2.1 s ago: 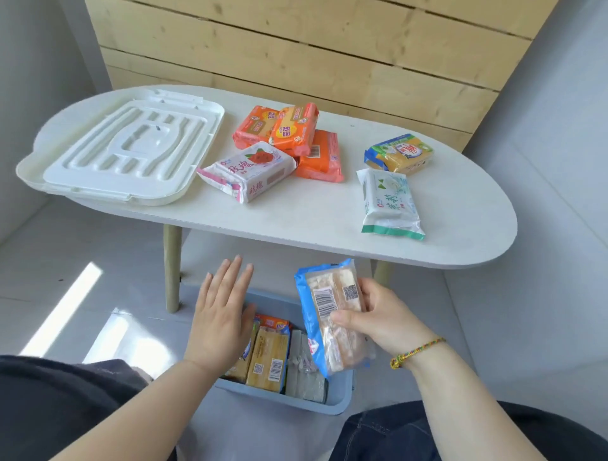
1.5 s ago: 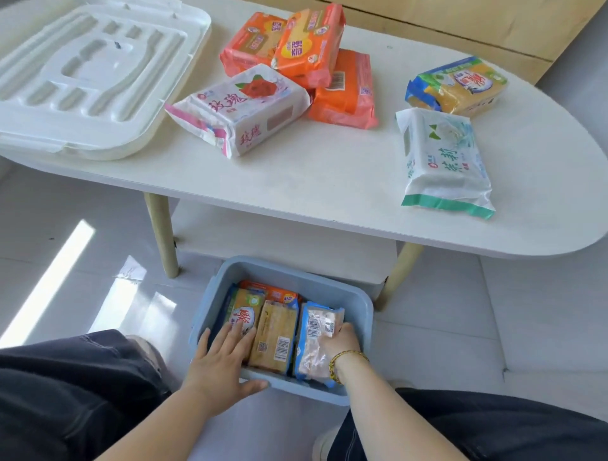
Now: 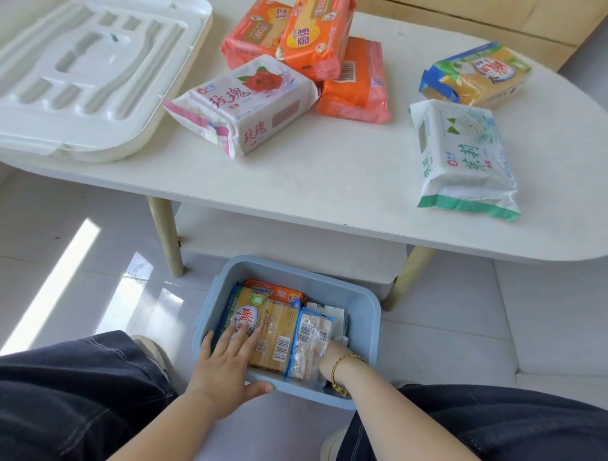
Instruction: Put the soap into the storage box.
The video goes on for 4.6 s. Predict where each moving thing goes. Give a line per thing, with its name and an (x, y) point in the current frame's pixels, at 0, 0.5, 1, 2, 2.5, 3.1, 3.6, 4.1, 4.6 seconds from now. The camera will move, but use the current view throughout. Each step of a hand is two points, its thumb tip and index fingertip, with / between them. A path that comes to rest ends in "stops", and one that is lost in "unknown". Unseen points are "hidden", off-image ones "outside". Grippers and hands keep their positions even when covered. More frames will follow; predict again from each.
white and pink rose soap pack: (245, 104) (245, 104) (245, 104) (231, 114) (300, 182) (354, 332) (330, 339) (280, 322) (236, 312)
left hand: (278, 384)/(261, 317) (280, 332)/(269, 291) (206, 201)/(199, 148) (184, 225)/(188, 142) (177, 258)/(187, 183) (255, 302)/(267, 252) (237, 324)/(218, 290) (231, 317)/(209, 286) (220, 316)/(210, 288)
right hand: (322, 369)/(317, 356) (343, 313)/(341, 328) (336, 133)/(312, 115) (254, 140)/(229, 73) (273, 270)/(282, 131) (336, 325)/(345, 305) (315, 347)/(342, 320) (264, 321)/(299, 306) (230, 319)/(246, 287)

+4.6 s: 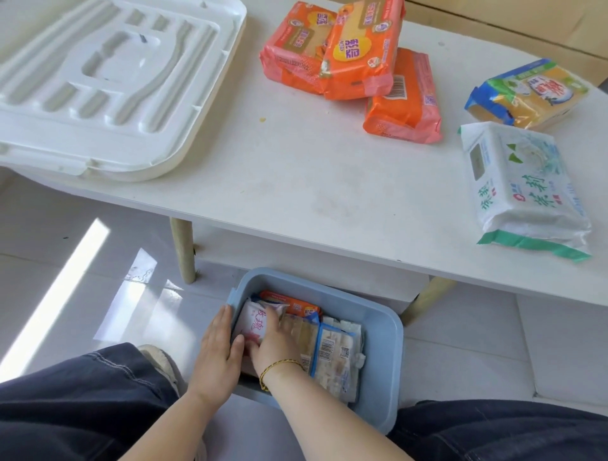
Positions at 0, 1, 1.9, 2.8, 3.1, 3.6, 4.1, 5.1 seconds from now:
white and pink rose soap pack: (254, 328) (257, 342) stops
yellow soap with blue and green wrapper: (527, 95) (527, 95) (500, 107) outside (437, 408) (368, 362) (362, 351) (368, 357)
left hand: (237, 332)/(227, 302) (310, 311)/(315, 282) (368, 214)/(350, 192) (337, 299)/(348, 240) (282, 326)/(284, 290) (252, 328)/(239, 297) (262, 329)/(244, 296) (265, 331)/(247, 296)
right hand: (248, 335)/(264, 300) (431, 271)/(439, 285) (523, 122)/(502, 72) outside (439, 382)/(413, 357) (351, 355)/(360, 345) (352, 362)/(382, 323) (338, 364)/(360, 335)

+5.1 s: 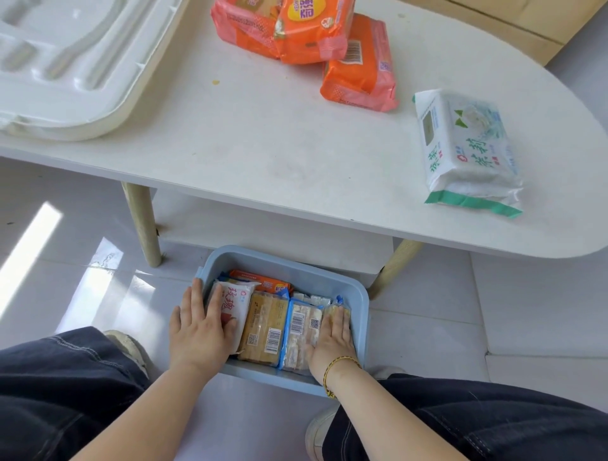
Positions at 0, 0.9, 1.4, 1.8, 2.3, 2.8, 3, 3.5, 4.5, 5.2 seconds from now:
white and green jasmine soap pack: (468, 151) (468, 151) (450, 151) (440, 153) (440, 284) (278, 320) (277, 324) (267, 323) (263, 329) (263, 329)
orange soap pack: (315, 25) (315, 25) (315, 25) (315, 25) (315, 25) (315, 25) (315, 25) (315, 25) (315, 25) (321, 7)
left hand: (234, 307)/(214, 274) (246, 248)/(236, 183) (222, 223)/(209, 150) (220, 229)/(212, 151) (221, 249)/(219, 192) (276, 302)/(263, 285) (274, 304)/(273, 283) (261, 313)/(259, 276) (218, 278)/(238, 265) (243, 177)/(241, 139)
right hand: (308, 336)/(329, 307) (509, 113)/(554, 99) (418, 148)/(472, 133) (422, 156)/(461, 125) (403, 282)/(448, 190) (253, 329)/(307, 270) (271, 327)/(273, 311) (259, 328)/(269, 323) (303, 314)/(290, 321) outside

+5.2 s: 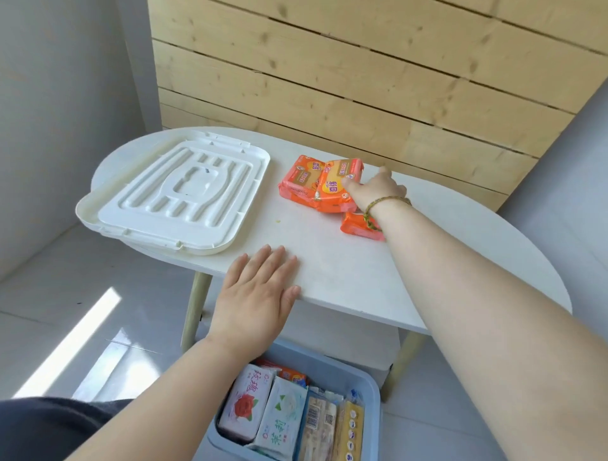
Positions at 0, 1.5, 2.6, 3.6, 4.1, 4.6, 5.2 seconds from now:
orange soap pack: (339, 183) (348, 421) (319, 437) (325, 419) stops
orange soap pack: (361, 224) (361, 224) (361, 224) (361, 224) (362, 210) (350, 208) (348, 206)
left hand: (298, 282)/(292, 257) (259, 378)/(256, 340) (270, 447)/(249, 369) (294, 307)/(291, 278) (291, 319)/(280, 272) (292, 324)/(284, 275) (284, 340)/(284, 279)
right hand: (345, 176)/(375, 175) (347, 418)/(365, 366) (328, 425)/(324, 386) (375, 257)/(386, 260) (353, 202)/(376, 198) (329, 198)/(360, 192) (329, 212)/(358, 195)

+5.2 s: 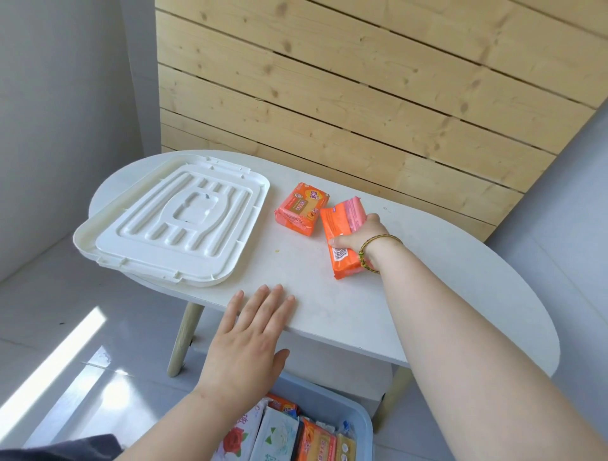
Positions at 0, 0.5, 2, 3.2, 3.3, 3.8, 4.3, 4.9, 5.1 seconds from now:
orange soap pack: (346, 237) (357, 277) (315, 412) (338, 418) stops
orange soap pack: (302, 208) (302, 208) (302, 208) (302, 208) (302, 208) (311, 205) (314, 210) (291, 393) (277, 414)
left hand: (280, 374)/(281, 310) (275, 376)/(283, 313) (247, 439)/(237, 393) (305, 373)/(313, 356) (317, 305)/(322, 296) (337, 220)/(302, 185) (325, 220)/(311, 183) (315, 453)/(325, 379) (291, 450)/(307, 390)
right hand: (327, 243)/(355, 225) (345, 299)/(366, 221) (328, 427)/(313, 388) (399, 305)/(382, 290) (404, 293)/(392, 275) (394, 290)/(385, 276) (391, 290)/(393, 264) (328, 432)/(312, 381) outside/(304, 420)

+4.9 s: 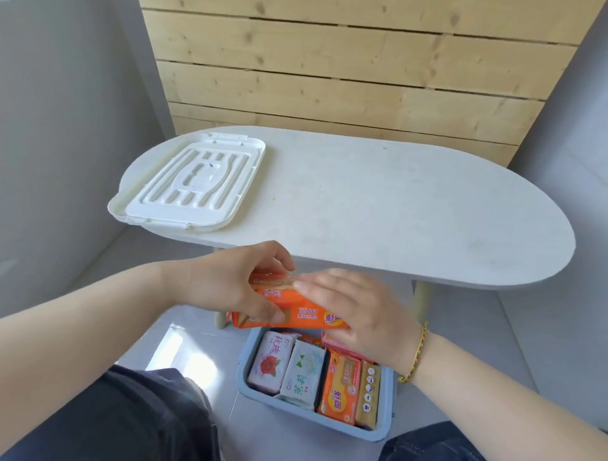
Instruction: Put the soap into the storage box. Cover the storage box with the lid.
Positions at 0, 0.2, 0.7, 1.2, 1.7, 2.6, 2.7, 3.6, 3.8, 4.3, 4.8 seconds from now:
orange soap pack: (287, 304) (288, 331) (308, 324) (297, 328) stops
white plastic box lid with gray handle: (193, 181) (193, 181) (193, 181) (193, 181) (193, 181) (193, 181) (193, 181) (198, 181) (199, 179) (226, 137) (257, 255)
left hand: (286, 323)/(297, 276) (287, 341)/(301, 301) (261, 342)/(263, 316) (260, 360)/(261, 326) (281, 336)/(279, 306) (284, 336)/(286, 313) (274, 326)/(278, 304) (120, 225)/(125, 214) (112, 219)/(120, 210) (127, 213)/(127, 206) (121, 253)/(139, 257)
right hand: (312, 322)/(291, 282) (327, 359)/(300, 324) (315, 326)/(311, 305) (304, 324)/(299, 308) (299, 335)/(300, 304) (312, 347)/(306, 321) (303, 333)/(293, 315) (178, 239)/(178, 230) (183, 216)/(176, 215) (251, 157)/(244, 171) (365, 283)/(359, 279)

